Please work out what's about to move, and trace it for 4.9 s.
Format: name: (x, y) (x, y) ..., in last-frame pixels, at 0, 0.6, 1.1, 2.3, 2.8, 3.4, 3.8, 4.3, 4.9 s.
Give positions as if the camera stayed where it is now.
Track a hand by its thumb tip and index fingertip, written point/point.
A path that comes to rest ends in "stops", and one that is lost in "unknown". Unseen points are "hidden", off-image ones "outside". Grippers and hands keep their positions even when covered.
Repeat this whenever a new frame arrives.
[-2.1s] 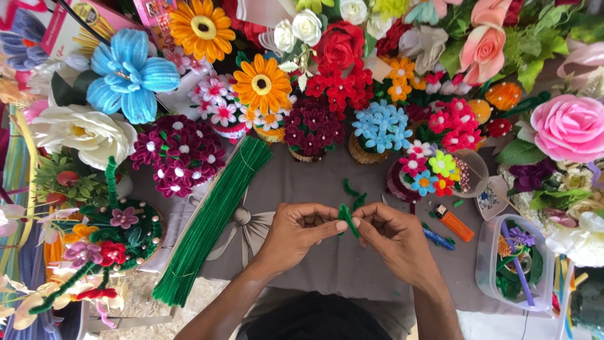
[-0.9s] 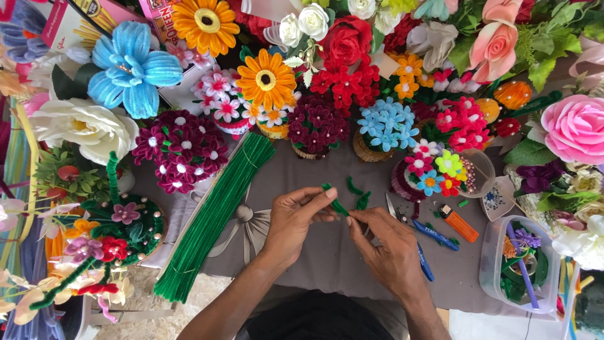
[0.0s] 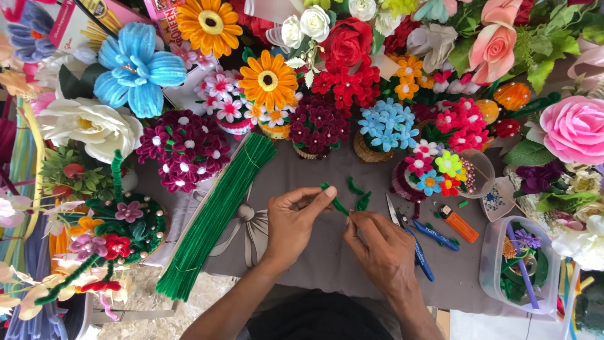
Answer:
short green pipe cleaner: (336, 201) (336, 204) (333, 202) (335, 199) (354, 225) (359, 226) (359, 224) stops
left hand: (333, 193)/(334, 194) (330, 198)/(328, 200) (326, 192)/(324, 196) (327, 193)/(324, 191) (349, 222)/(345, 240) (351, 229)/(347, 244) (352, 227)/(350, 240) (357, 221)/(351, 239) (355, 221)/(365, 219)
right hand: (350, 220)/(351, 221) (348, 219)/(349, 212) (346, 222)/(348, 213) (352, 219)/(354, 210) (364, 233)/(359, 225) (371, 228)/(365, 226) (376, 227)/(368, 225) (368, 225)/(362, 222) (367, 221)/(360, 219)

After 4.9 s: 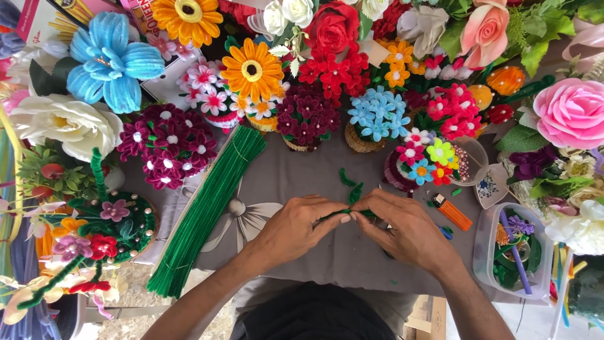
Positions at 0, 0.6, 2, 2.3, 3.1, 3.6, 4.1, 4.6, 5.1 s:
short green pipe cleaner: (350, 212) (350, 214) (355, 211) (349, 215) (348, 194) (348, 181) (352, 187) (360, 209) (354, 201)
left hand: (345, 215)/(355, 212) (346, 215)/(349, 223) (343, 215)/(335, 223) (346, 218)/(346, 224) (342, 194)/(345, 206) (342, 183)/(350, 187) (344, 185)/(348, 201) (352, 210)/(354, 217) (354, 206)/(358, 211)
right hand: (356, 214)/(349, 212) (356, 218)/(352, 217) (349, 212)/(356, 218) (355, 214)/(353, 222) (366, 210)/(363, 215) (338, 208)/(333, 213) (361, 197)/(362, 183) (366, 204)/(361, 210) (361, 207)/(354, 189)

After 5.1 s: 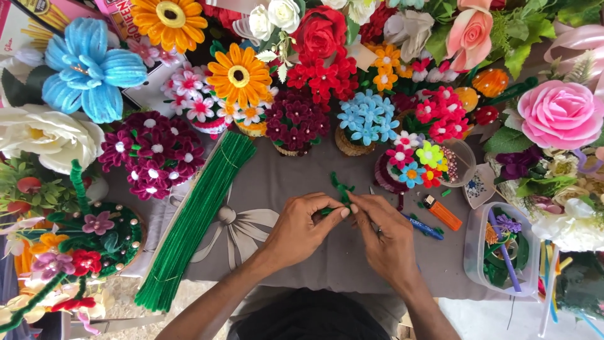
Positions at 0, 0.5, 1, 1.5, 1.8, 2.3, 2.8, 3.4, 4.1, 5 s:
short green pipe cleaner: (346, 205) (348, 204) (344, 194) (340, 193) (348, 212) (332, 210) (336, 237) (342, 216) (342, 213) (339, 212)
left hand: (346, 211)/(351, 215) (350, 215)/(351, 204) (343, 201)/(344, 193) (341, 199)/(341, 192) (356, 225)/(355, 218) (344, 228)/(344, 196) (342, 255)/(350, 194) (339, 218)/(343, 212) (332, 210)/(336, 221) (337, 212)/(342, 220)
right hand: (354, 211)/(347, 193) (361, 212)/(357, 193) (350, 213)/(347, 202) (343, 215)/(340, 200) (348, 214)/(343, 196) (350, 216)/(341, 206) (338, 234)/(329, 232) (349, 214)/(345, 207) (353, 217)/(344, 199) (353, 226)/(344, 205)

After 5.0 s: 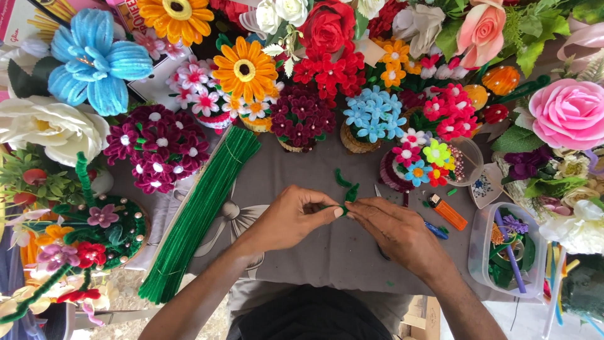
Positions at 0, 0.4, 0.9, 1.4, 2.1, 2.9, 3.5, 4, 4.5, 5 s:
short green pipe cleaner: (343, 210) (334, 212) (342, 208) (340, 207) (341, 207) (350, 202) (352, 202) (353, 205) (351, 219) (348, 223)
left hand: (342, 210)/(346, 218) (325, 190)/(337, 213) (334, 220)/(340, 198) (331, 213)/(335, 198) (332, 214)/(339, 199) (346, 205)/(342, 224) (346, 204)/(354, 208) (350, 210)/(355, 219) (347, 220)/(347, 229) (346, 226)/(348, 231)
right hand: (357, 225)/(349, 203) (359, 223)/(348, 205) (364, 219)/(353, 205) (356, 219)/(347, 209) (360, 220)/(352, 203) (357, 220)/(351, 191) (356, 205)/(354, 206) (359, 207)/(357, 215) (363, 218)/(351, 213) (359, 224)/(348, 220)

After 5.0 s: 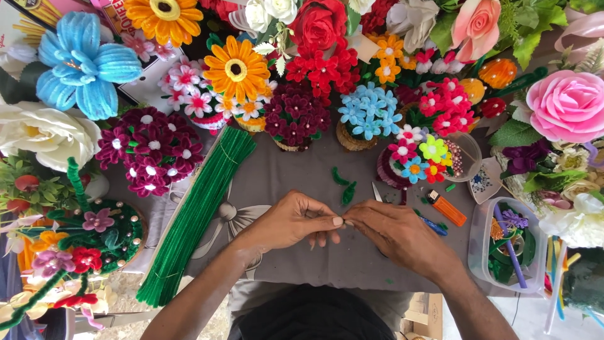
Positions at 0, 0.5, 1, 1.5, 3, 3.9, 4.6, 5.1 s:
short green pipe cleaner: (343, 222) (343, 204) (344, 201) (342, 197) (356, 211) (351, 220) (348, 198) (348, 197)
left hand: (342, 225)/(344, 230) (338, 214)/(341, 220) (336, 208)/(342, 215) (337, 196)/(343, 205) (350, 215)/(355, 218) (348, 223)/(350, 227) (344, 205)/(350, 202) (339, 200)/(348, 208)
right hand: (354, 223)/(343, 220) (358, 205)/(350, 196) (352, 207)/(349, 199) (350, 201)/(351, 195) (361, 209)/(356, 206) (359, 223)/(354, 217) (349, 208)/(352, 203) (355, 204)/(355, 201)

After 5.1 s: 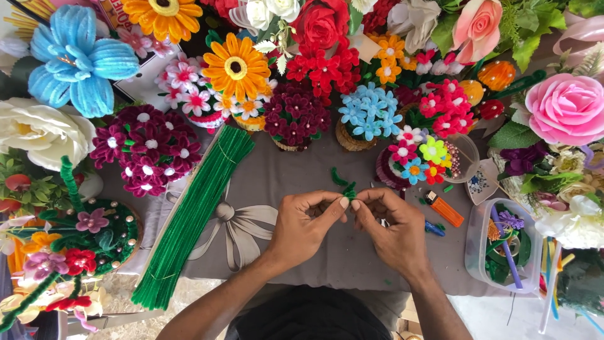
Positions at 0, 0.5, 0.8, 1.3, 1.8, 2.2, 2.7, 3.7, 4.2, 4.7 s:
short green pipe cleaner: (349, 197) (353, 202) (349, 198) (348, 198) (353, 190) (363, 212) (364, 262) (351, 227) (338, 223) (335, 230)
left hand: (340, 201)/(349, 208) (346, 207)/(355, 213) (344, 200)/(353, 202) (347, 206)/(351, 202) (346, 196)/(353, 197) (358, 214)/(365, 219) (353, 263)/(359, 274) (350, 229)/(352, 235) (343, 220)/(348, 222) (344, 225)/(350, 231)
right hand: (356, 204)/(355, 201) (360, 205)/(354, 203) (356, 203)/(357, 197) (353, 206)/(358, 202) (357, 197)/(357, 199) (365, 217)/(368, 219) (361, 263)/(360, 257) (352, 227)/(348, 229) (358, 219)/(345, 220) (359, 230)/(344, 229)

